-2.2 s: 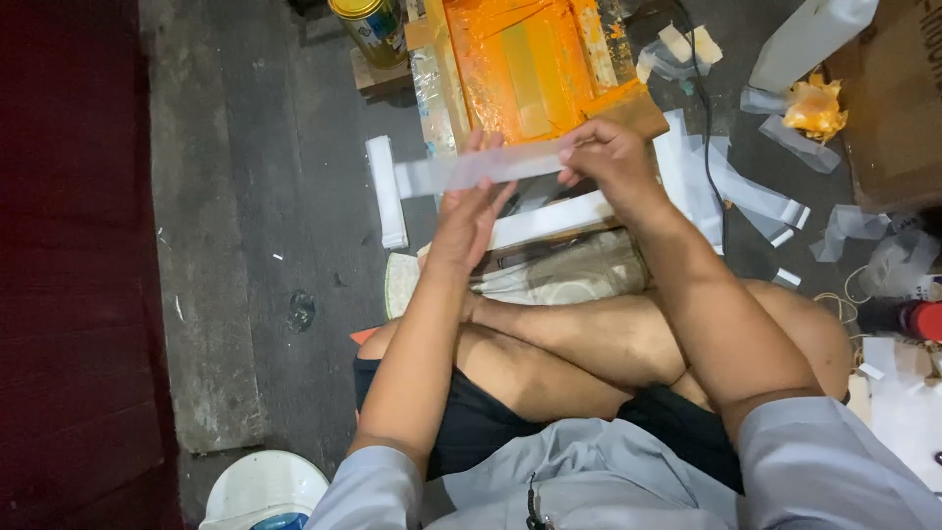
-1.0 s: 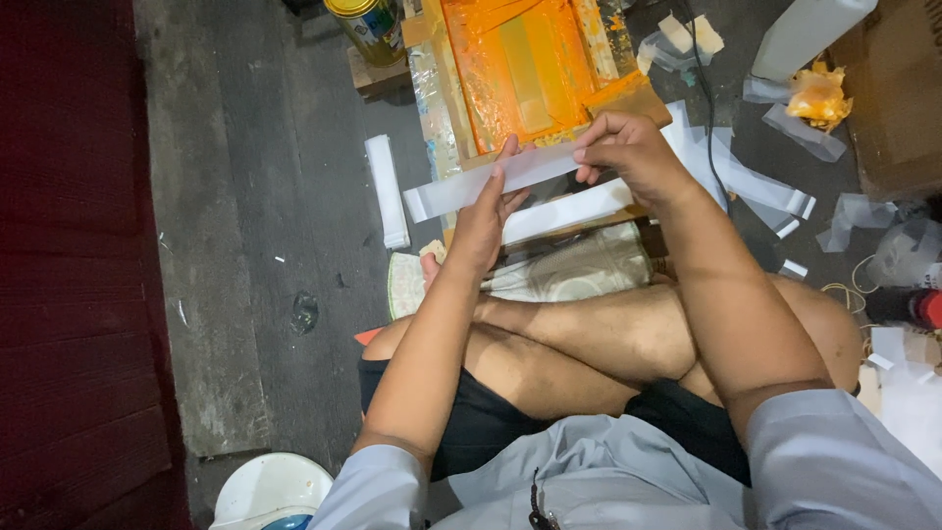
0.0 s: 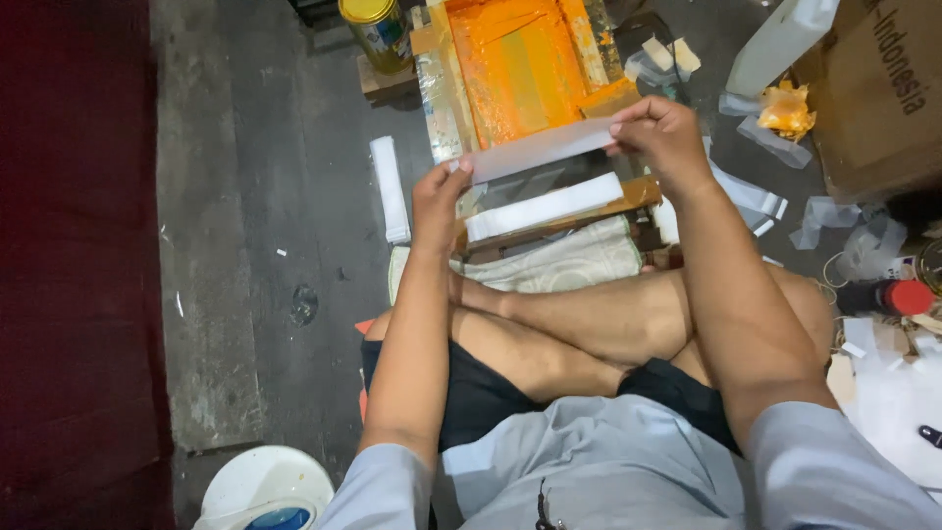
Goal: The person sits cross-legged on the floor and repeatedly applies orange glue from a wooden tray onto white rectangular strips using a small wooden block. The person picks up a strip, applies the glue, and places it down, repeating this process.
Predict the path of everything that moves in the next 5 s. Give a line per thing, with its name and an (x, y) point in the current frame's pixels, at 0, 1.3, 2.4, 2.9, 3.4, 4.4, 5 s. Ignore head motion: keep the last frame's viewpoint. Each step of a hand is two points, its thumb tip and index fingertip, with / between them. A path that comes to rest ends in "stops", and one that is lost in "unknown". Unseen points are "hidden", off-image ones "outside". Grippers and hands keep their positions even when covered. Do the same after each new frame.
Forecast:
translucent white strip: (539, 150) (387, 167) (389, 178) stops
left hand: (466, 164)/(472, 162) (397, 216)/(399, 202) (426, 215)/(412, 211) (424, 198)/(394, 178) (433, 193)/(413, 172) (508, 240)/(502, 214) (503, 237)/(501, 212)
right hand: (611, 128)/(616, 126) (386, 120)/(373, 127) (369, 175)/(373, 147) (349, 170)/(338, 130) (501, 190)/(486, 155) (615, 214)/(609, 171) (625, 210)/(615, 181)

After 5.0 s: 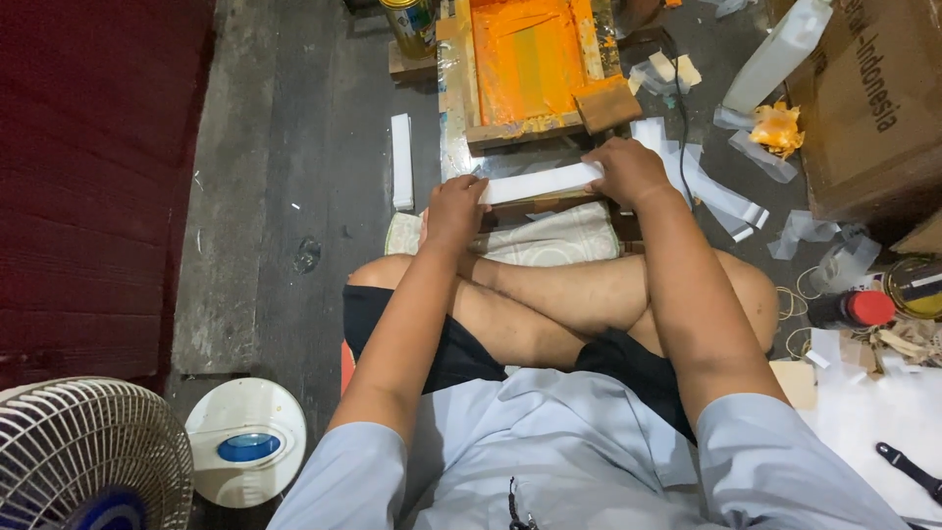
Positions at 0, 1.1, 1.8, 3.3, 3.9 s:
translucent white strip: (542, 183) (541, 175) (545, 158) (516, 116) (570, 126)
left hand: (485, 204)/(486, 181) (488, 201)/(485, 174) (490, 188)/(487, 161) (554, 112)/(547, 88) (581, 104)/(589, 81)
right hand: (592, 185)/(587, 160) (596, 181)/(595, 150) (603, 163)/(598, 134) (578, 119)/(580, 109) (610, 121)/(611, 112)

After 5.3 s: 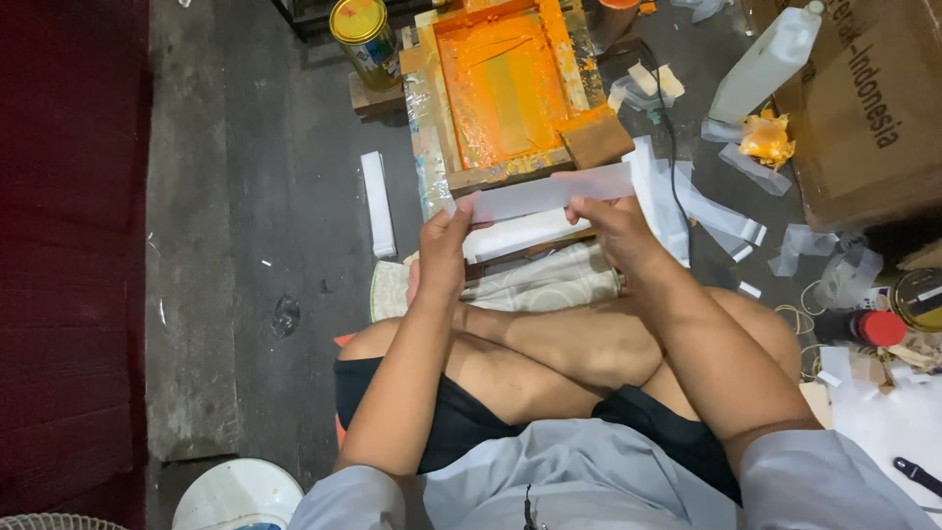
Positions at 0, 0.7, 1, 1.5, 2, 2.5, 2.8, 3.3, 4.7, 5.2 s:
translucent white strip: (542, 193) (597, 225) (573, 213) (531, 198) (513, 190) (520, 186) (521, 185) (524, 185) (475, 217) (476, 239)
left hand: (466, 201)/(479, 208) (518, 221)/(515, 227) (498, 213)/(498, 220) (467, 206)/(465, 213) (450, 196)/(445, 203) (444, 199)/(445, 198) (446, 203)/(445, 191) (457, 203)/(448, 193) (494, 207)/(484, 171) (524, 224)/(528, 189)
right hand: (575, 204)/(570, 195) (534, 217)/(520, 207) (546, 203)/(532, 192) (577, 181)/(567, 173) (593, 164)/(585, 155) (596, 162)/(594, 154) (596, 167)/(594, 158) (586, 168)/(595, 161) (553, 197)/(550, 188) (529, 225)/(526, 215)

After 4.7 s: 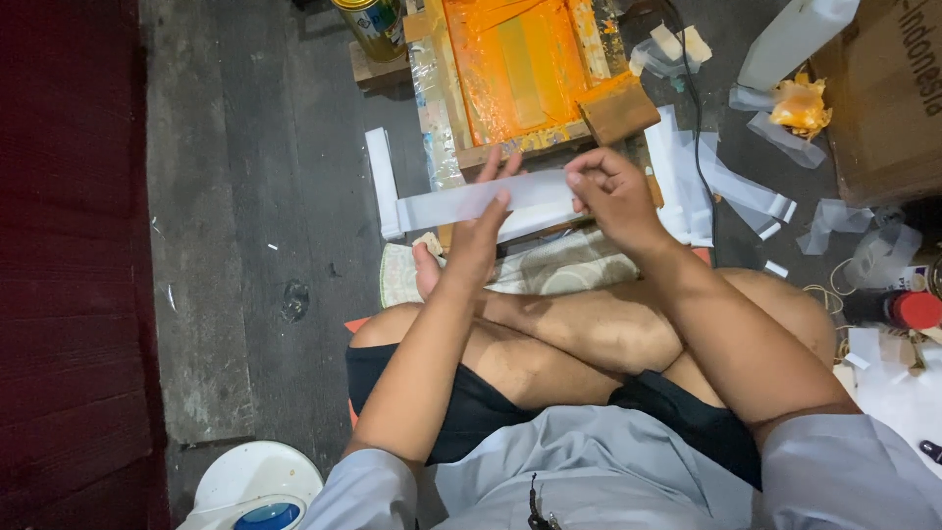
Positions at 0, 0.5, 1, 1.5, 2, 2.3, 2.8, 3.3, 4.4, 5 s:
translucent white strip: (486, 199) (487, 222) (495, 204) (520, 180) (536, 169) (545, 162) (591, 174) (629, 200) (522, 166) (531, 156)
left hand: (507, 189)/(495, 149) (539, 206)/(542, 167) (533, 200)/(543, 166) (503, 186)/(513, 160) (465, 174)/(463, 171) (473, 178)/(468, 176) (506, 186)/(501, 191) (547, 205)/(539, 205) (450, 178)/(445, 185) (461, 176)/(460, 177)
right hand: (570, 176)/(566, 167) (543, 206)/(540, 196) (574, 182)/(572, 174) (600, 166)/(599, 162) (616, 163)/(615, 160) (630, 140)/(627, 145) (548, 190)/(552, 177) (550, 192)/(541, 214) (593, 149)/(585, 187) (617, 136)/(613, 130)

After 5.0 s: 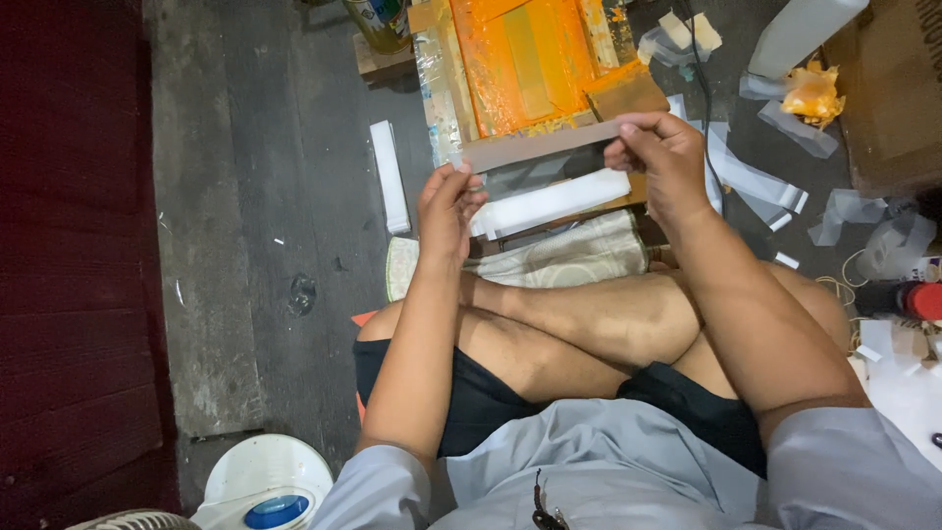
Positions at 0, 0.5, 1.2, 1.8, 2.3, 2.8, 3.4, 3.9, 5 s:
translucent white strip: (537, 146) (573, 170) (499, 176) (496, 178) (500, 172) (511, 110) (540, 102) (540, 102) hidden
wooden screen tray with orange glue: (527, 56) (527, 56) (527, 56) (521, 47) (518, 12) outside (521, 0) (524, 2) (521, 46)
small wooden block squeegee: (626, 93) (626, 93) (626, 93) (632, 67) (636, 11) outside outside outside (627, 55)
left hand: (467, 167)/(466, 169) (521, 214)/(521, 188) (488, 196)/(489, 161) (468, 213)/(476, 184) (479, 211)/(486, 184) (517, 151)/(509, 124) (563, 178)/(556, 143) (557, 172)/(546, 146) (515, 215)/(527, 192)
right hand: (625, 125)/(621, 118) (629, 129)/(638, 104) (579, 142)/(573, 70) (590, 135)/(583, 86) (585, 78)/(615, 2) (583, 36)/outside (584, 46)/outside (585, 53)/(601, 2) (601, 129)/(584, 95)

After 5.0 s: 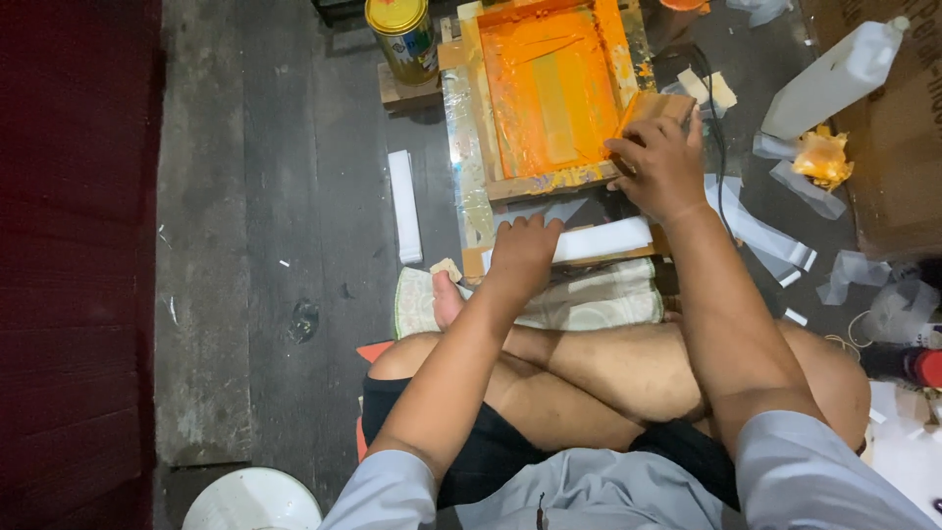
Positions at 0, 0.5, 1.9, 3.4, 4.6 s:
small wooden block squeegee: (658, 115) (637, 111) (550, 118) (545, 68) (542, 64)
left hand: (535, 258)/(550, 236) (543, 270)/(545, 230) (532, 202)/(469, 147) stops
right hand: (625, 180)/(611, 147) (623, 154)/(605, 129) (551, 130)/(541, 129) (540, 76)/(541, 81) (545, 74)/(537, 82)

